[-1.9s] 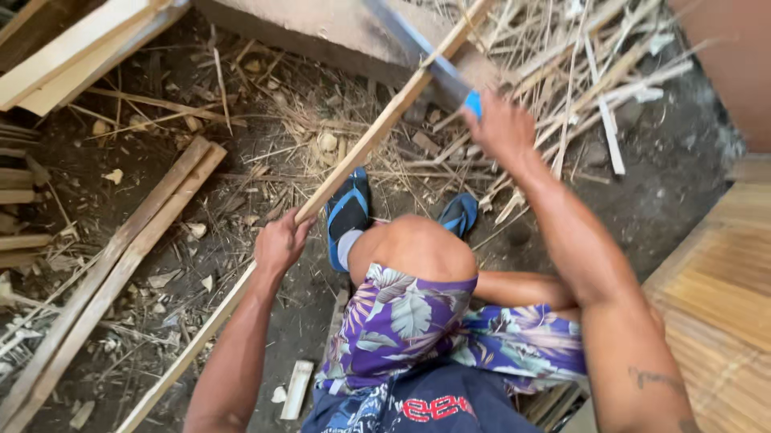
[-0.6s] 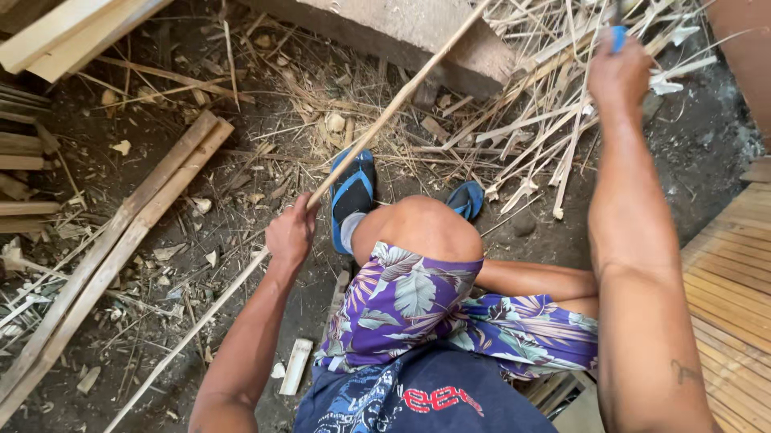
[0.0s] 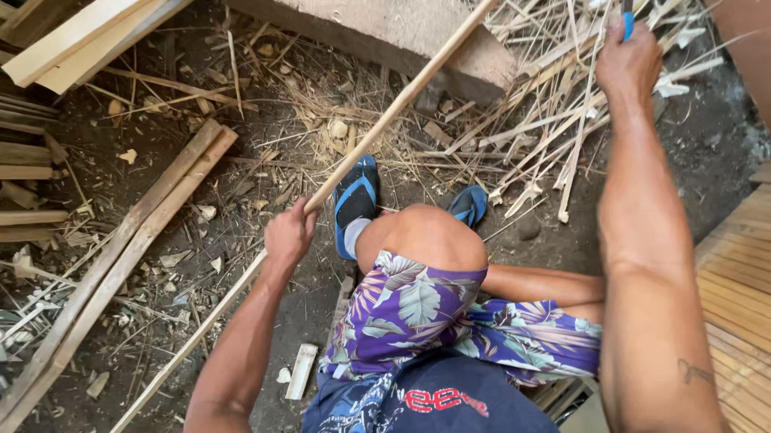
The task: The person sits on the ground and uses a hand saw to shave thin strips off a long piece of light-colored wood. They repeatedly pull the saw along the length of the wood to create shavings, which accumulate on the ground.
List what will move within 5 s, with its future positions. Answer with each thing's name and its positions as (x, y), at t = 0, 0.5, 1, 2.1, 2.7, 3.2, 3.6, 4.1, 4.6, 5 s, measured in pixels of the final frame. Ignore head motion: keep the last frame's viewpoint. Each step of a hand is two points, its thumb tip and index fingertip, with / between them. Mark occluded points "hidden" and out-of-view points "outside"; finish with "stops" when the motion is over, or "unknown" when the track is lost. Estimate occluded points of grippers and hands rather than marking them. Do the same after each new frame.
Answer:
long pale bamboo slat: (307, 209) (292, 207) (312, 201) (291, 214) (311, 211) (301, 209) (306, 210) (307, 216) (329, 187) (317, 202)
machete with blue handle: (628, 10) (483, 59) (362, 141) (524, 35) (402, 84) (379, 111) (365, 126) (496, 33) (430, 66) (383, 105)
left hand: (315, 209)/(312, 206) (310, 222)/(284, 179) (344, 180)/(334, 158) (301, 216)/(306, 200) (329, 207)/(338, 193) (308, 213)/(310, 198) (323, 212)/(330, 202) (314, 222)/(297, 192) (389, 142)/(387, 126) (346, 180)/(341, 173)
right hand: (617, 19)/(612, 41) (495, 111)/(516, 93) (421, 166)/(443, 153) (525, 74)/(547, 83) (444, 132)/(482, 95) (441, 153)/(459, 130) (417, 170)/(441, 143) (507, 73)/(523, 85) (459, 131)/(479, 126) (432, 154)/(460, 145)

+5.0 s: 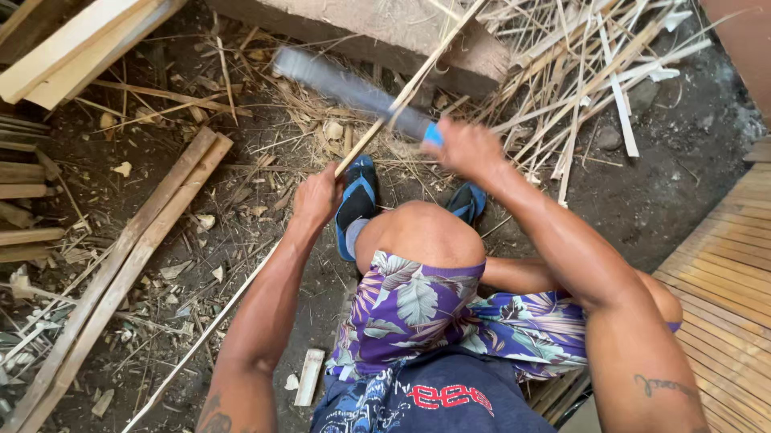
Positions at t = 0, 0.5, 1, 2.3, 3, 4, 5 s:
long pale bamboo slat: (313, 201) (302, 211) (306, 202) (320, 179) (320, 179) (269, 221) (26, 263)
machete with blue handle: (371, 100) (433, 56) (459, 34) (519, 50) (493, 71) (422, 44) (348, 90)
bunch of bamboo shavings: hidden hidden hidden (365, 50) (375, 28) hidden hidden
left hand: (340, 177)/(334, 171) (314, 205)/(315, 176) (313, 203)/(310, 185) (293, 111)/(295, 121) (361, 43)/(368, 36) (288, 187)/(299, 183) (30, 259)/outside
right hand: (424, 146)/(452, 136) (457, 115)/(485, 110) (474, 90)/(498, 92) (514, 83)/(517, 99) (484, 134)/(476, 149) (448, 132)/(465, 112) (420, 148)/(422, 130)

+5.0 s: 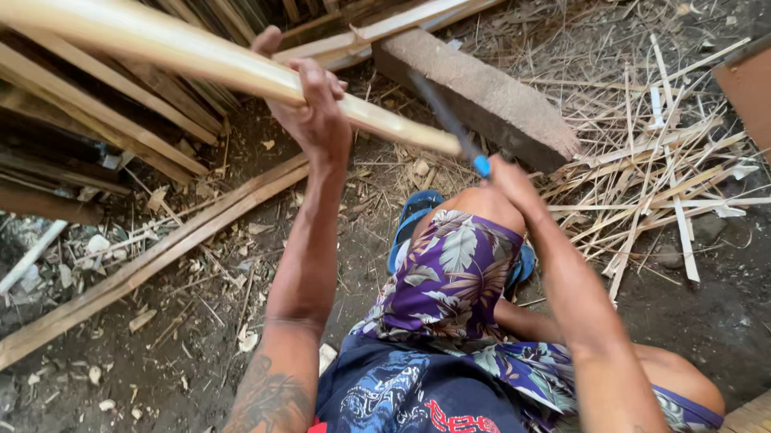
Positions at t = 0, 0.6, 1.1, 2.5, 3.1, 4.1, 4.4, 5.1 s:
long pale bamboo slat: (283, 84) (390, 138) (448, 145) (442, 166) (426, 164) (422, 173) (423, 173) (407, 176)
machete with blue handle: (452, 124) (555, 117) (567, 134) (463, 110) (439, 140) (519, 107) (562, 91) (622, 89)
left hand: (312, 62)/(272, 34) (388, 159)/(377, 134) (432, 163)/(431, 143) (444, 162)/(439, 157) (383, 189)/(377, 185) (408, 184)/(406, 177) (372, 205)/(368, 193) (366, 202)/(350, 191)
right hand: (487, 179)/(492, 170) (521, 176)/(532, 177) (534, 168)/(536, 174) (487, 156)/(506, 158) (486, 169)/(506, 164) (531, 147)/(548, 154) (569, 132)/(586, 138) (613, 121)/(620, 133)

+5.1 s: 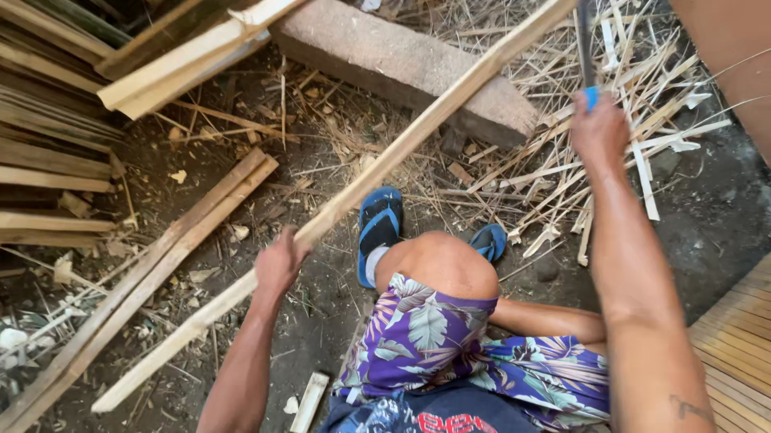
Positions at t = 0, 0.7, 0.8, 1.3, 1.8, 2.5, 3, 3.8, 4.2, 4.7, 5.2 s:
long pale bamboo slat: (355, 192) (362, 184) (368, 183) (369, 182) (355, 192) (365, 190) (361, 197) (371, 188) (379, 159) (371, 184) (363, 192)
machete with blue handle: (585, 51) (420, 97) (455, 83) (407, 124) (485, 72) (359, 182) (391, 140) (480, 77) (474, 73) (510, 58) (525, 70)
left hand: (316, 248)/(296, 235) (355, 210)/(354, 190) (353, 214)/(351, 187) (324, 246)/(326, 216) (320, 233)/(318, 206) (363, 202)/(363, 199) (344, 233)/(343, 222) (317, 257)/(304, 246) (399, 154)/(397, 145) (328, 229)/(326, 222) (304, 259)/(305, 240)
right hand: (580, 96)/(590, 106) (461, 148)/(486, 143) (478, 138)/(500, 142) (456, 162)/(482, 152) (504, 121)/(525, 119) (421, 206)/(441, 186) (447, 183)/(469, 164) (508, 122)/(533, 119) (490, 139)/(515, 123) (523, 103)/(539, 113) (535, 115)/(554, 119)

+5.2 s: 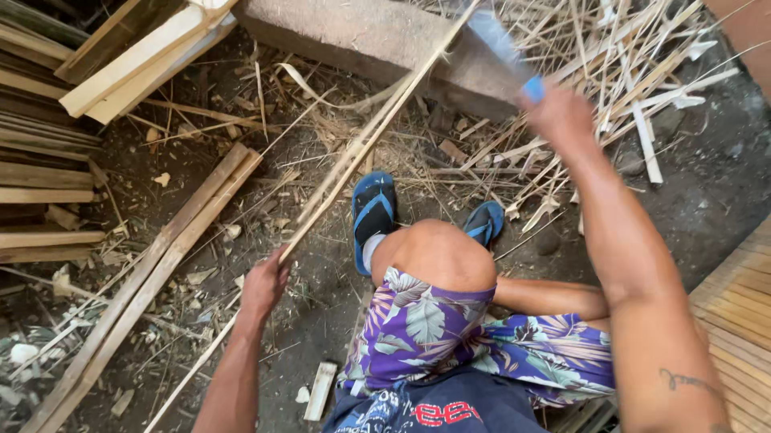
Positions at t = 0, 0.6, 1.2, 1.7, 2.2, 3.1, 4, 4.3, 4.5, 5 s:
long pale bamboo slat: (343, 186) (338, 188) (342, 198) (340, 196) (337, 199) (345, 184) (342, 206) (356, 201) (356, 201) (399, 164)
machete with blue handle: (502, 46) (557, 33) (408, 92) (401, 108) (422, 98) (349, 192) (502, 45) (498, 53) stops
thin bamboo sliver: hidden hidden hidden (314, 199) (314, 199) (314, 199) (314, 199) (320, 188) (278, 62) hidden
left hand: (288, 262)/(288, 242) (303, 247)/(288, 220) (316, 248)/(308, 233) (315, 233)/(313, 224) (305, 235)/(317, 208) (316, 240)/(313, 227) (303, 274)/(294, 266) (292, 165)/(309, 157) (279, 83)/(283, 63) (453, 94)/(450, 92)
right hand: (515, 95)/(535, 97) (551, 79)/(562, 92) (456, 146)/(487, 132) (454, 169)/(474, 153) (452, 155)/(482, 148) (415, 203)/(430, 186) (517, 95)/(539, 99) (499, 95)/(515, 98) (498, 96)/(511, 103) (501, 97)/(504, 110)

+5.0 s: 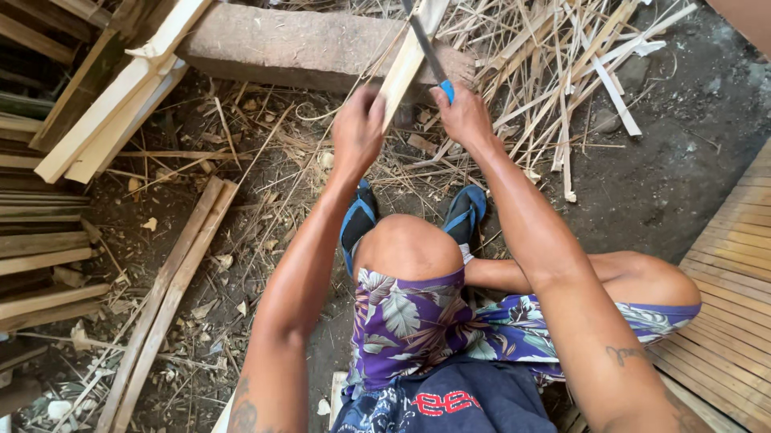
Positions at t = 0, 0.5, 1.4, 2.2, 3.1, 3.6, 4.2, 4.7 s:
long pale bamboo slat: (353, 174) (356, 181) (321, 217) (292, 252) (294, 269) (290, 265) (286, 264) (295, 242)
machete with blue handle: (425, 46) (358, 121) (347, 114) (336, 145) (360, 106) (408, 48) (445, 24) (356, 89)
left hand: (380, 99)/(380, 97) (375, 161)/(373, 165) (308, 244)/(305, 248) (298, 248)/(290, 248) (301, 257)/(295, 242) (299, 252)/(293, 244) (315, 258)/(286, 230) (308, 233)/(296, 228)
right hand: (438, 89)/(447, 101) (414, 134)/(439, 117) (398, 161)/(422, 150) (398, 172)/(417, 146) (407, 154)/(433, 138) (432, 100)/(454, 102) (457, 65)/(478, 68) (397, 144)/(420, 137)

